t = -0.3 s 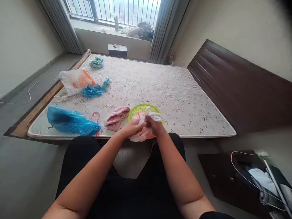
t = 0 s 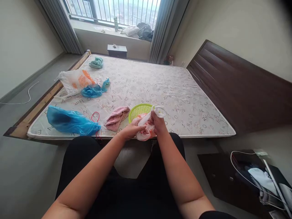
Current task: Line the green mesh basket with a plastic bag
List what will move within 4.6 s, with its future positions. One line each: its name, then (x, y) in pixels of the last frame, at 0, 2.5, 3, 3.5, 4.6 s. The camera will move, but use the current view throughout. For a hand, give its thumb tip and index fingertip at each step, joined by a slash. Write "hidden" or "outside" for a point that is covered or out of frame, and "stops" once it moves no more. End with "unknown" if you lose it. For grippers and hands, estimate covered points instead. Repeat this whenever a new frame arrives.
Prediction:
white plastic bag with red contents: (145, 128) (140, 128) (135, 125) (137, 129) (138, 133)
left hand: (148, 127)/(150, 123) (138, 117)/(137, 122) unknown
right hand: (152, 110)/(155, 118) (142, 121)/(145, 118) (135, 126)/(131, 127) (138, 123)/(137, 118) (135, 122)/(133, 124)

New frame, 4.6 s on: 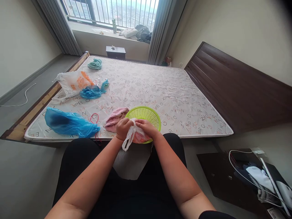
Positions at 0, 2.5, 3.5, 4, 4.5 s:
white plastic bag with red contents: (138, 134) (143, 127) (143, 123) (142, 117) (132, 115)
left hand: (135, 122)/(132, 127) (135, 127)/(141, 123) (128, 118)/(128, 118) (127, 114)/(128, 113) (126, 113)/(123, 111)

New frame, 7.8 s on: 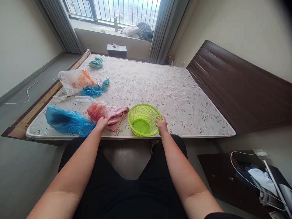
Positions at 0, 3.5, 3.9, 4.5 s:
green mesh basket: (144, 120) hidden (136, 117) (137, 121)
pink towel: (117, 118) (115, 96) (130, 120) (128, 121)

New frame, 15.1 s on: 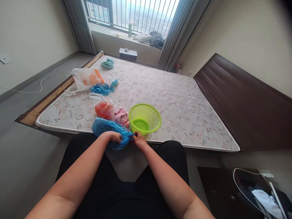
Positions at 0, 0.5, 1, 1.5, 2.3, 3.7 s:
blue plastic bag with red drawstring: (110, 131) (112, 132) (113, 134) (113, 134) (113, 134) (118, 137)
left hand: (122, 142)/(122, 139) (126, 131)/(126, 131) (129, 133)/(127, 133) (127, 130)/(126, 129) (128, 133)/(131, 126) (108, 110)/(107, 111)
right hand: (132, 136)/(133, 135) (133, 132)/(134, 132) (130, 130)/(132, 132) (130, 131)/(132, 132) (128, 133)/(131, 130) (135, 142)/(137, 140)

